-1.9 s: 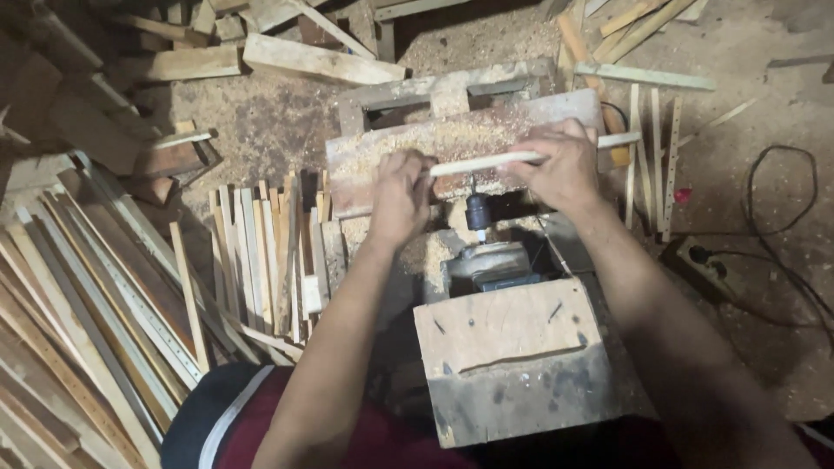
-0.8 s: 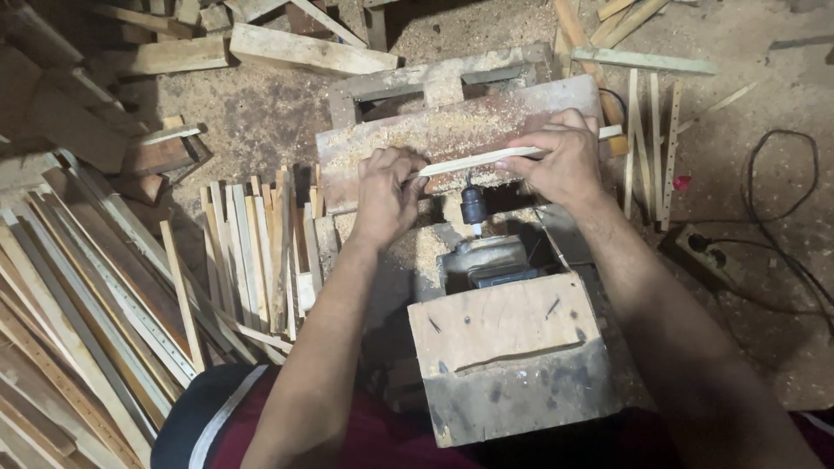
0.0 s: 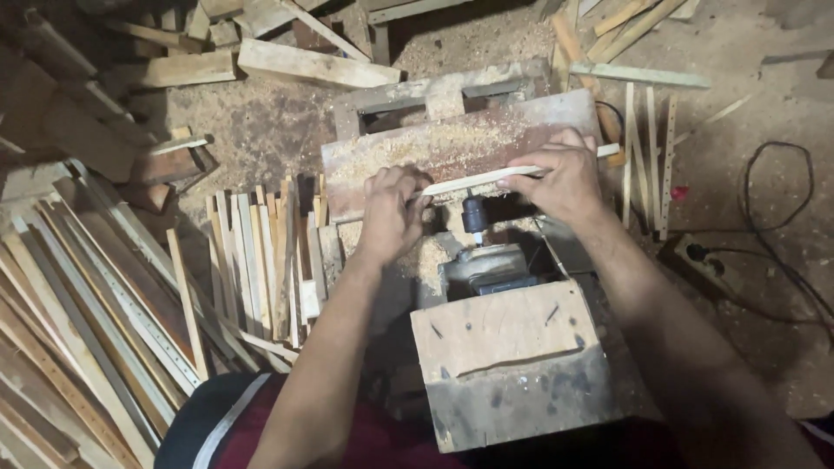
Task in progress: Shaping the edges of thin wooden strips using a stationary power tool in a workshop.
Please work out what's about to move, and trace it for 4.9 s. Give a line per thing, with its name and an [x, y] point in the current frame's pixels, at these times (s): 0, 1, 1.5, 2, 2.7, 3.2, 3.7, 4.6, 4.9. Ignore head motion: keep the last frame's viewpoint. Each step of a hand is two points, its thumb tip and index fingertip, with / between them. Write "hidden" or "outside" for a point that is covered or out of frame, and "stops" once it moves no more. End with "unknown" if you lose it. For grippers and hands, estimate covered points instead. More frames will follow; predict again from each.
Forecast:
pale cream thin wooden strip: [511, 171] [492, 164] [489, 167] [484, 170] [472, 166] [463, 170] [461, 174] [466, 178] [452, 168]
left hand: [426, 199]/[426, 194] [426, 188]/[426, 181] [424, 188]/[422, 183] [424, 191]/[422, 184] [418, 187]/[415, 178] [421, 189]/[420, 181] [421, 190]/[419, 186] [427, 196]/[423, 190] [415, 185]/[412, 177]
right hand: [504, 184]/[512, 166] [504, 173]/[513, 156] [502, 175]/[511, 161] [506, 178]/[513, 161] [510, 171]/[518, 151] [504, 175]/[510, 157] [500, 176]/[508, 160] [505, 182]/[511, 165] [507, 168]/[513, 146]

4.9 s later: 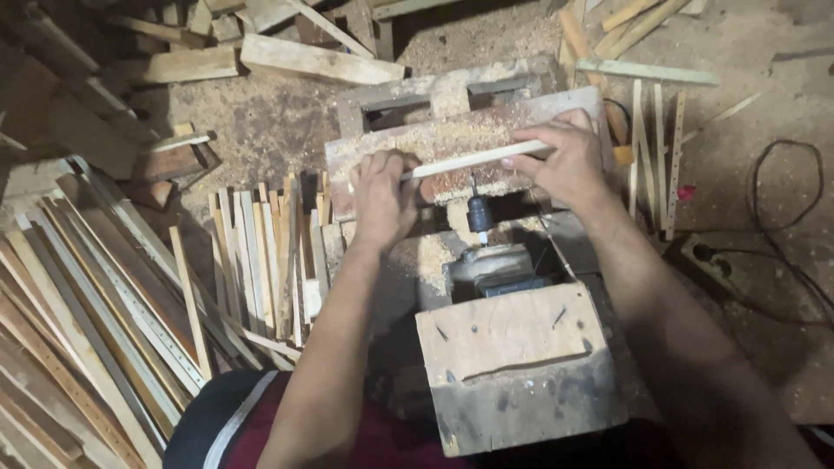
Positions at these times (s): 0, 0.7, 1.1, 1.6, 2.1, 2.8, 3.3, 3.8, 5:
pale cream thin wooden strip: [456, 163] [447, 170] [446, 174] [449, 178] [437, 168] [429, 175] [429, 182] [431, 183] [412, 179]
left hand: [419, 181]/[416, 173] [429, 182]/[428, 178] [425, 184]/[426, 183] [430, 189]/[427, 183] [419, 183]/[416, 176] [431, 183]/[429, 177] [432, 189]/[431, 183] [434, 190]/[432, 184] [432, 182]/[431, 177]
right hand: [512, 163]/[518, 141] [506, 170]/[510, 152] [508, 172]/[513, 155] [509, 174]/[513, 158] [508, 169]/[514, 141] [503, 172]/[506, 155] [504, 176]/[508, 161] [505, 177]/[510, 162] [494, 172]/[499, 157]

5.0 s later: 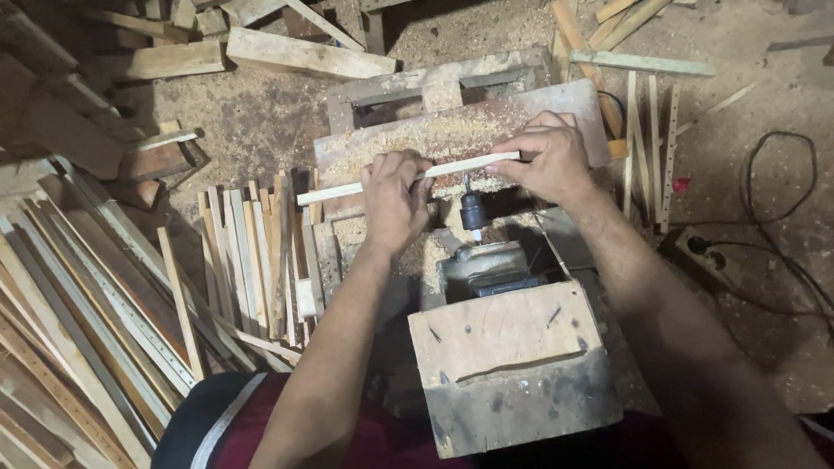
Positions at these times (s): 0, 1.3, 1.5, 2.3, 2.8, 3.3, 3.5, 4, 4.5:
pale cream thin wooden strip: [409, 176] [394, 176] [392, 179] [392, 186] [390, 193] [375, 183] [372, 184] [372, 189] [374, 194]
right hand: [493, 168]/[498, 153] [493, 166]/[495, 149] [492, 170]/[495, 154] [494, 174]/[498, 160] [492, 183]/[497, 166] [487, 169]/[487, 157] [482, 170]/[483, 157] [481, 172]/[484, 162] [483, 175]/[486, 166]

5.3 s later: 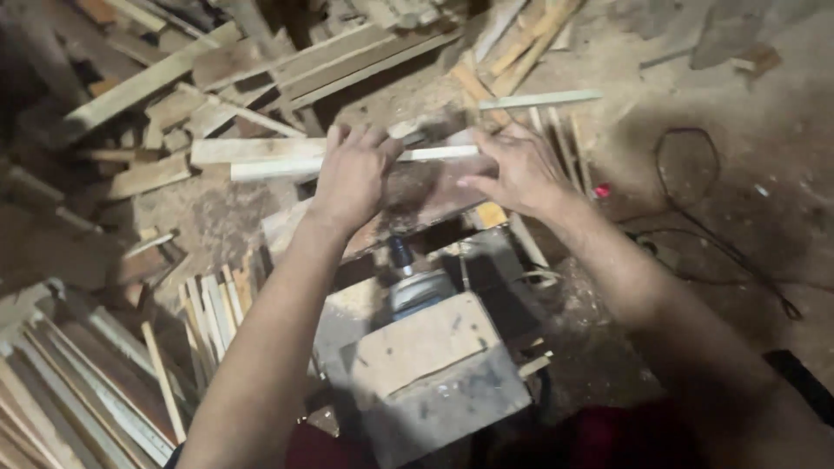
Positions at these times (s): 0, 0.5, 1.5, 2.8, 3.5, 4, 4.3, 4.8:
pale cream thin wooden strip: [358, 162] [592, 121] hidden hidden hidden hidden [554, 165] [554, 165]
orange-brown thin wooden strip: hidden hidden hidden [207, 370] [135, 331] [372, 218] [420, 196] [440, 187]
left hand: [387, 158]/[401, 156] [587, 184]/[569, 170] [511, 161]/[495, 149] [226, 372]/[197, 380] [138, 351]/[113, 345] [283, 269]/[284, 247] [339, 225]/[341, 215] [353, 229]/[357, 218]
right hand: [467, 184]/[468, 135] [610, 189]/[610, 184] [526, 171]/[516, 156] [190, 370]/[187, 361] [151, 343]/[141, 328] [387, 220]/[378, 211] [433, 201]/[426, 188] [431, 202]/[426, 188]

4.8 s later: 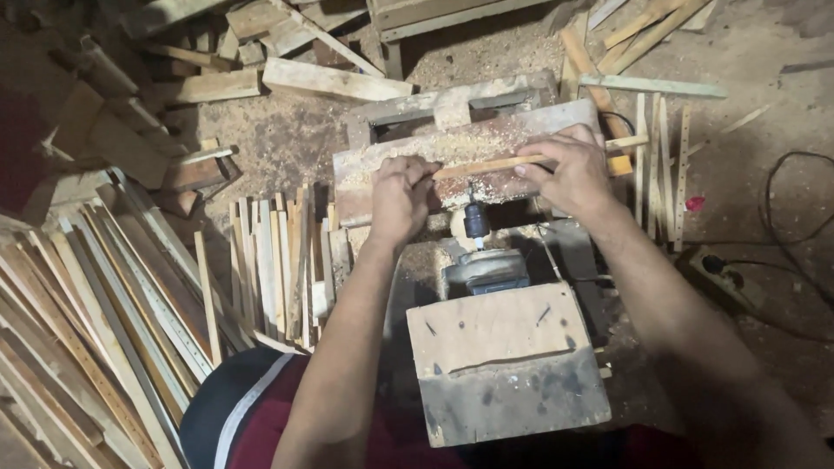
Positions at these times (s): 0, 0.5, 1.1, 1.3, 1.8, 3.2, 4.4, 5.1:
orange-brown thin wooden strip: [537, 158] [553, 152] [557, 156] [556, 158] [555, 162] [541, 160] [525, 158] [523, 161]
left hand: [431, 183]/[438, 172] [447, 180]/[447, 171] [451, 183]/[450, 177] [451, 182]/[451, 178] [455, 189]/[453, 182] [444, 185]/[444, 178] [427, 181]/[428, 176] [425, 186]/[426, 182]
right hand: [523, 172]/[523, 156] [500, 172]/[505, 159] [505, 174]/[512, 161] [504, 175]/[512, 163] [504, 181]/[511, 169] [500, 176]/[508, 164] [514, 175]/[520, 153] [505, 174]/[514, 159]

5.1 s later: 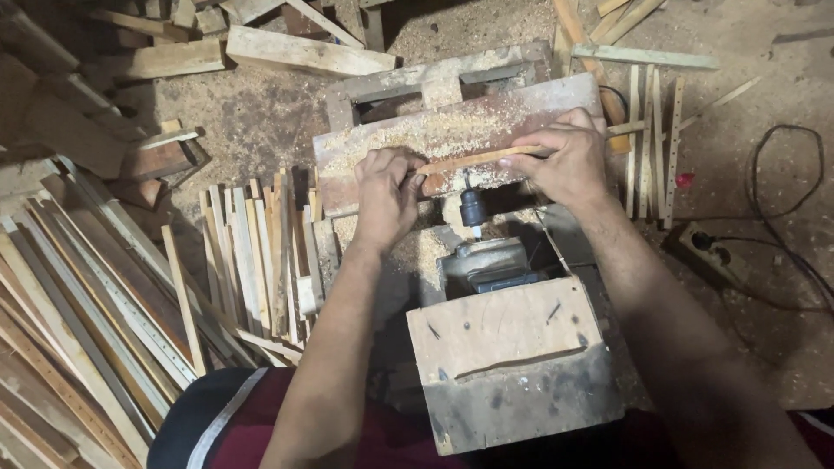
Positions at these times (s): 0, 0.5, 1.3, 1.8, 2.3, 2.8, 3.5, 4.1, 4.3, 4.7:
orange-brown thin wooden strip: [529, 149] [528, 154] [511, 147] [511, 153] [509, 157] [500, 150] [493, 155] [490, 163] [491, 160] [484, 151]
left hand: [422, 176]/[423, 172] [425, 181]/[425, 178] [421, 173]/[420, 168] [422, 177]/[421, 174] [420, 183]/[420, 180] [438, 169]/[436, 161] [427, 174]/[426, 170] [428, 178]/[428, 177] [431, 177]/[429, 174] [431, 172]/[428, 163]

